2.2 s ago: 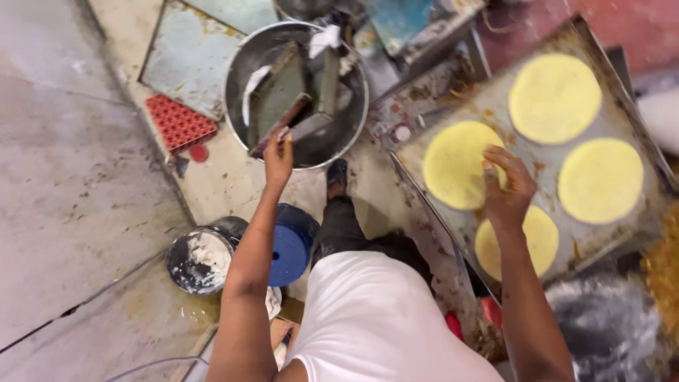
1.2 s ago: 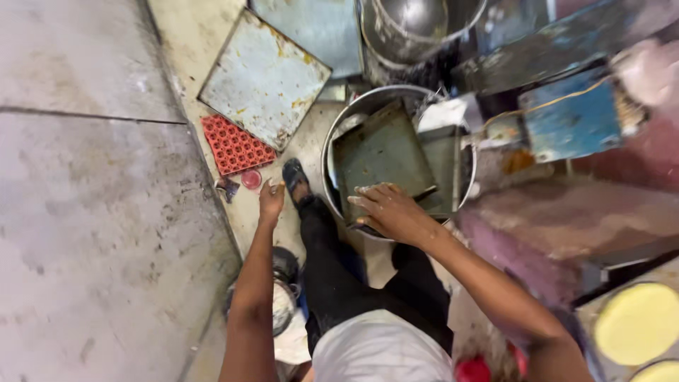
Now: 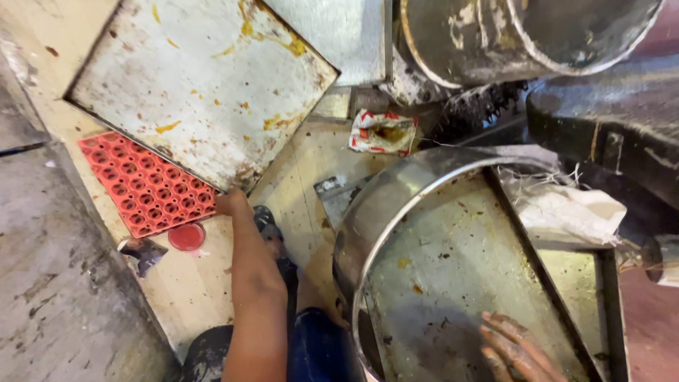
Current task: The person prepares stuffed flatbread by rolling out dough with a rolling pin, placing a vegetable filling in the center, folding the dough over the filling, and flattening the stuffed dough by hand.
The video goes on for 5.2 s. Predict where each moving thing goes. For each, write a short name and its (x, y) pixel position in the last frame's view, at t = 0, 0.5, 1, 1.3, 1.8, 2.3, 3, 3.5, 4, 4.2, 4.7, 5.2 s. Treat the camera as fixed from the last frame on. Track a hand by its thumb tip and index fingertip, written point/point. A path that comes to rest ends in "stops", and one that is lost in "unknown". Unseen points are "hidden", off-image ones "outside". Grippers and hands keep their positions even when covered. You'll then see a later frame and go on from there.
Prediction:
stained metal baking tray: (204, 80) (177, 60) (185, 313) outside outside outside outside stops
left hand: (230, 174)/(217, 191) (189, 158)/(204, 170) outside outside unknown
right hand: (488, 343)/(487, 327) (479, 321)/(480, 301) (564, 351)/(625, 308) outside outside outside outside outside outside outside outside outside

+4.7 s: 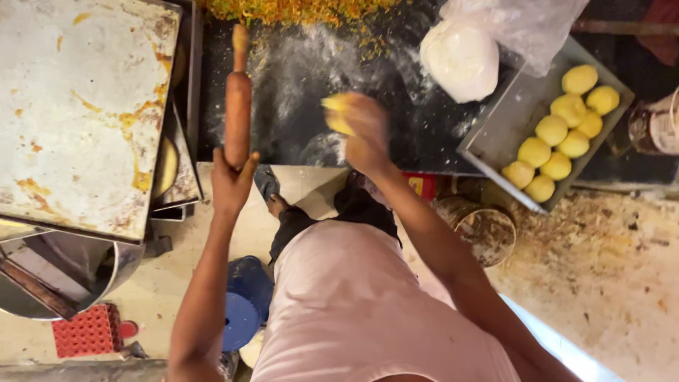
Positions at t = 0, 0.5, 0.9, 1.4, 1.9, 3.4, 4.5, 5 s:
wooden rolling pin: (238, 115) (260, 89) (269, 105) (290, 98) (293, 122) (292, 133) (219, 56) (223, 68)
yellow dough piece: (341, 112) (297, 79) (306, 116) (294, 91) (292, 80) (290, 90) (272, 62) (253, 70)
left hand: (260, 156)/(238, 156) (257, 123)/(232, 102) (264, 128)/(240, 108) (280, 87)/(258, 60) (278, 133)/(263, 110) (273, 143)/(259, 124) (210, 88)/(188, 82) (211, 98)/(188, 88)
right hand: (350, 126)/(345, 106) (307, 93)/(293, 67) (276, 148)/(297, 106) (330, 60)/(327, 48) (327, 99)/(330, 86) (326, 93)/(326, 84) (278, 39)/(284, 30) (281, 66)/(283, 48)

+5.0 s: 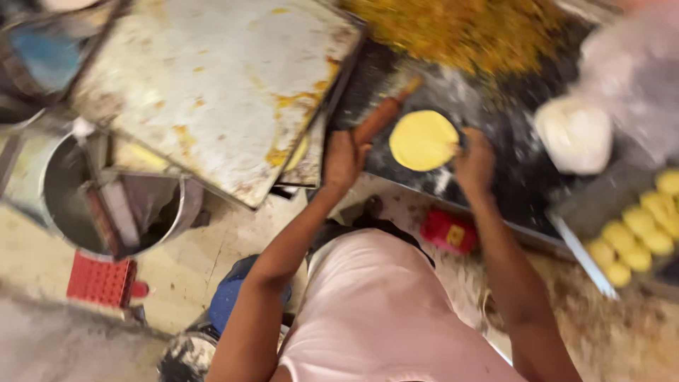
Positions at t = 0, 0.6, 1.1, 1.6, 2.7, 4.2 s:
wooden rolling pin: (376, 121) (433, 145) (416, 186) (401, 224) (410, 179) (427, 116)
yellow dough piece: (423, 140) (449, 147) (448, 141) (438, 159) (448, 134) (440, 119)
left hand: (368, 149)/(351, 134) (454, 118)/(428, 97) (411, 185)/(412, 163) (389, 230)/(394, 209) (411, 180)/(403, 154) (437, 86)/(416, 64)
right hand: (452, 145)/(460, 132) (497, 116)/(498, 112) (481, 161)/(489, 150) (454, 141)/(458, 137) (474, 163)/(477, 156) (491, 86)/(494, 80)

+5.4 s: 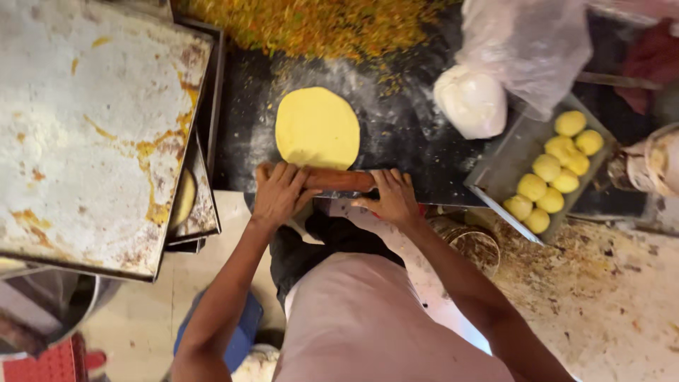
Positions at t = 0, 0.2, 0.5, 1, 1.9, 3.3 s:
wooden rolling pin: (333, 180) (379, 123) (433, 56) stops
yellow dough piece: (317, 129) (328, 141) (339, 149) (333, 149) (257, 174) (329, 164)
left hand: (319, 188)/(307, 160) (335, 137)/(325, 106) (340, 123)/(335, 95) (339, 122)/(336, 108) (270, 140)/(262, 133) (309, 200)/(313, 173)
right hand: (359, 195)/(376, 173) (383, 162)/(403, 162) (450, 119)/(466, 114) (514, 80)/(513, 71) (483, 56)/(489, 43) (361, 195)/(353, 166)

